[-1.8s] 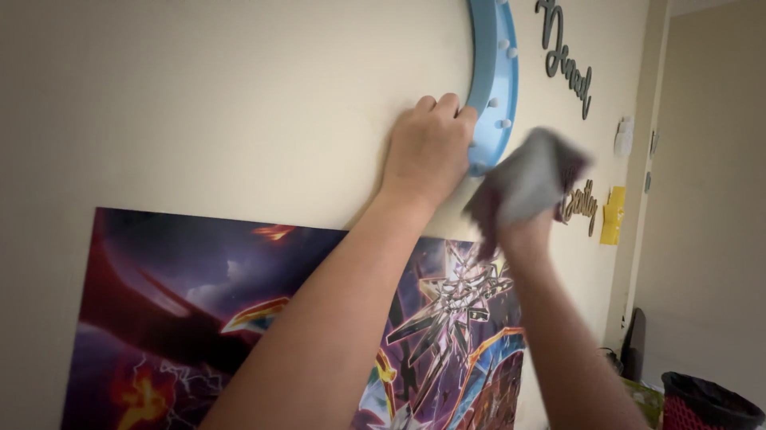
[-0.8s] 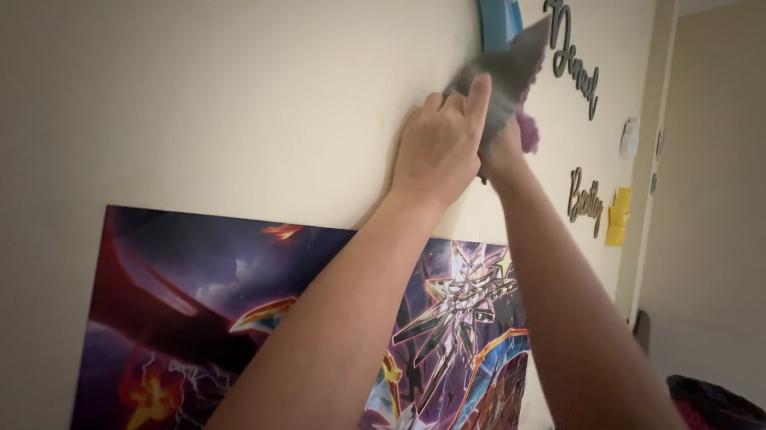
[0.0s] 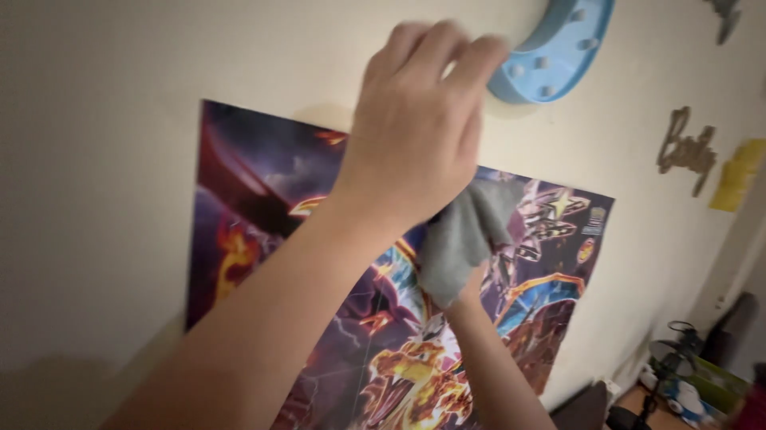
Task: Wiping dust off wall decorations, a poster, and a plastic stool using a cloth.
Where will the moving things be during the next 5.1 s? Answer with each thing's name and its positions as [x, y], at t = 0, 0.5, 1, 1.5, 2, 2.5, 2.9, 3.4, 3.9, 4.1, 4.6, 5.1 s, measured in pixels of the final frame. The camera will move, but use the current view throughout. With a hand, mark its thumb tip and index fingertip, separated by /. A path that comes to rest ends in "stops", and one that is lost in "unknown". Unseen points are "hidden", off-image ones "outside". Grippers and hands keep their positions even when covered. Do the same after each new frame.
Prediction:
grey and purple cloth: [469, 233] [485, 216] [347, 367] outside [380, 397] [424, 420] [458, 310] [484, 243] [454, 189] [511, 162] [566, 230] [541, 336]
left hand: [469, 94]/[492, 55] [242, 177]/[266, 143] [272, 250]/[285, 216] [373, 303]/[398, 269] [368, 311]/[383, 283] [399, 324]/[418, 292] [428, 286]/[439, 234] [423, 295]/[434, 238] [471, 287]/[468, 224] [504, 266]/[516, 207] [485, 262]/[502, 212] [485, 249]/[503, 202]
right hand: [443, 225]/[455, 203] [423, 228]/[437, 210] [331, 394]/[338, 349] outside/[308, 375] outside [401, 415]/[415, 393] [394, 314]/[413, 281] [452, 241]/[464, 213] [493, 207]/[491, 192] [492, 213]/[497, 195] [539, 219]/[553, 203] [507, 329]/[523, 322]

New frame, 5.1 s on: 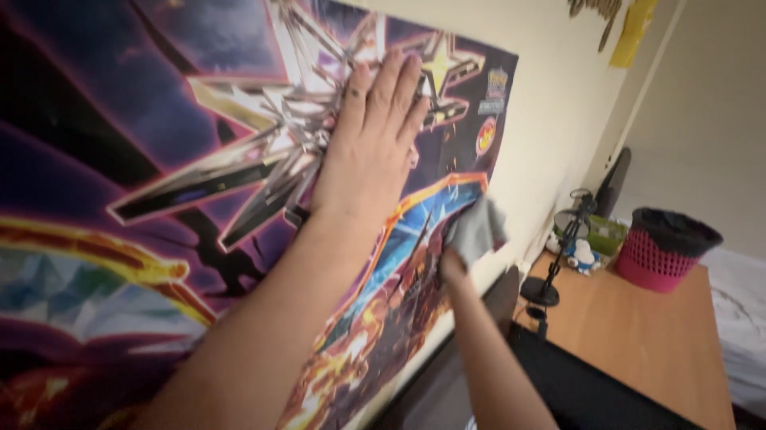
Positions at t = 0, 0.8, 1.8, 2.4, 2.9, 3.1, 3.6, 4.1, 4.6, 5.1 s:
grey and purple cloth: [478, 231] [463, 296] [435, 311] [443, 350] outside [425, 339] [391, 172] [435, 228] [367, 183] [467, 122]
left hand: [414, 154]/[427, 88] [424, 309]/[445, 266] [374, 348]/[386, 304] [370, 350]/[378, 304] [391, 343]/[405, 298] [405, 322]/[412, 274] [428, 293]/[433, 239] [419, 294]/[421, 245] [410, 269]/[420, 212] [406, 221]/[406, 156]
right hand: [447, 231]/[460, 222] [431, 300]/[426, 296] [407, 322]/[397, 312] [420, 364]/[411, 357] outside [379, 407]/[360, 371] [370, 242]/[390, 210] [395, 261]/[421, 238] [319, 270]/[332, 230] [438, 163]/[458, 125]

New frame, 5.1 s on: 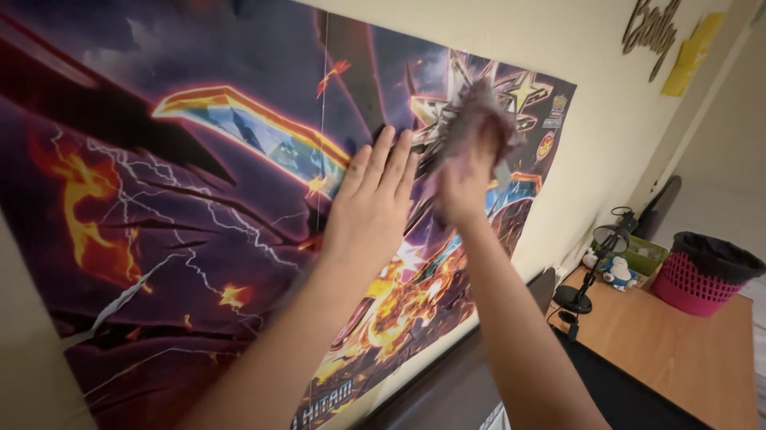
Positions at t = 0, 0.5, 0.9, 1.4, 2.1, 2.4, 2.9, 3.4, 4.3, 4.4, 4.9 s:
grey and purple cloth: [476, 129] [490, 199] [511, 99] [285, 87] [337, 86] outside outside outside outside outside outside
left hand: [409, 199]/[413, 148] [441, 183]/[460, 139] [449, 181]/[460, 137] [376, 142]/[391, 84] [248, 41]/outside outside outside outside outside outside outside
right hand: [448, 162]/[469, 132] [480, 201]/[498, 189] [473, 139]/[485, 106] [307, 115]/[333, 78] [268, 137]/[272, 91] outside outside outside outside outside outside

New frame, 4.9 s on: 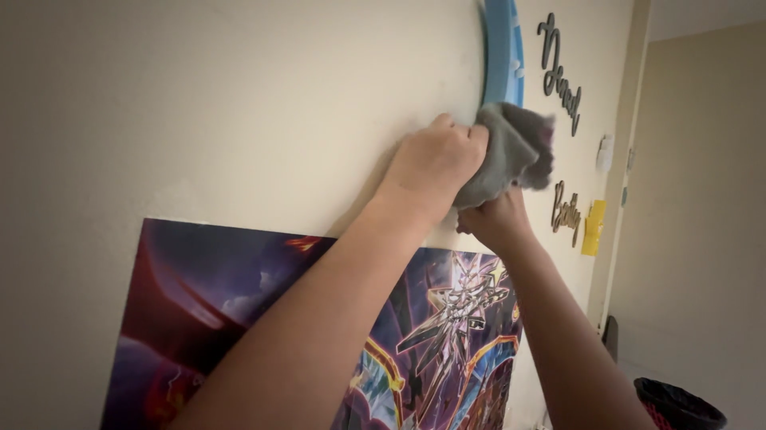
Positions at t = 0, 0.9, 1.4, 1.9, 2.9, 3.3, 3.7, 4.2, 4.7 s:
grey and purple cloth: [509, 149] [504, 195] [568, 121] [509, 171] [516, 152] [533, 79] [513, 143] [487, 58] [470, 45]
left hand: [459, 158]/[467, 144] [459, 161]/[468, 165] [457, 163]/[472, 161] [455, 159]/[483, 130] [455, 159]/[471, 150] [473, 169]/[489, 154] [459, 179]/[474, 153] [469, 172]/[478, 152] [465, 163]/[472, 155]
right hand: [462, 190]/[459, 199] [525, 158]/[499, 149] [527, 110]/[511, 130] [465, 183]/[458, 163] [489, 161]/[488, 148] [500, 97]/[494, 83] [502, 130]/[496, 137] [482, 59]/[484, 70] [475, 49]/[489, 45]

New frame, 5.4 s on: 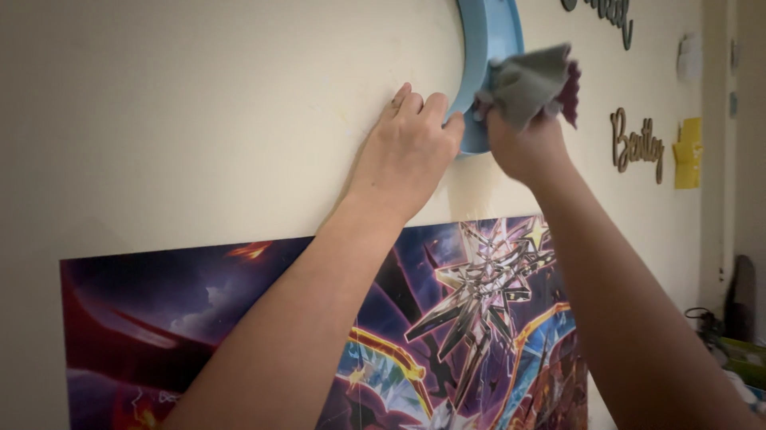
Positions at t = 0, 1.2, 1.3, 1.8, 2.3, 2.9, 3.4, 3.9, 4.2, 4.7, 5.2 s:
grey and purple cloth: [530, 86] [477, 111] [485, 106] [469, 139] [592, 259] outside hidden hidden hidden hidden hidden
left hand: [434, 139]/[443, 128] [419, 144]/[465, 59] [422, 144]/[471, 54] [408, 100]/[449, 14] [523, 218]/[498, 155] outside unknown
right hand: [498, 107]/[489, 108] [456, 162]/[445, 131] [446, 156]/[436, 120] [453, 172]/[450, 118] [652, 175]/[589, 177] unknown

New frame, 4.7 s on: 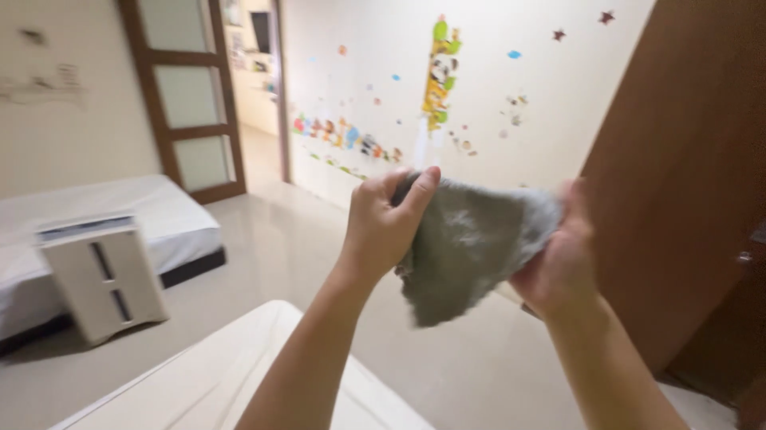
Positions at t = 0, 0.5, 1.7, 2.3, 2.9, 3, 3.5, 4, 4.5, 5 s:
grey and purple cloth: [473, 241] [488, 195] [397, 105] [300, 78] [191, 79] [168, 83] [37, 102] outside outside outside
left hand: [430, 172]/[425, 195] [466, 154]/[459, 168] [387, 79]/[383, 90] [287, 59]/[284, 69] [173, 63]/[170, 72] [147, 66]/[146, 77] [11, 83]/[13, 97] outside outside outside
right hand: [576, 187]/[501, 174] [535, 162]/[516, 165] [415, 81]/[402, 85] [311, 54]/[305, 59] [190, 55]/[185, 60] [166, 56]/[161, 62] [23, 74]/[20, 82] outside outside outside

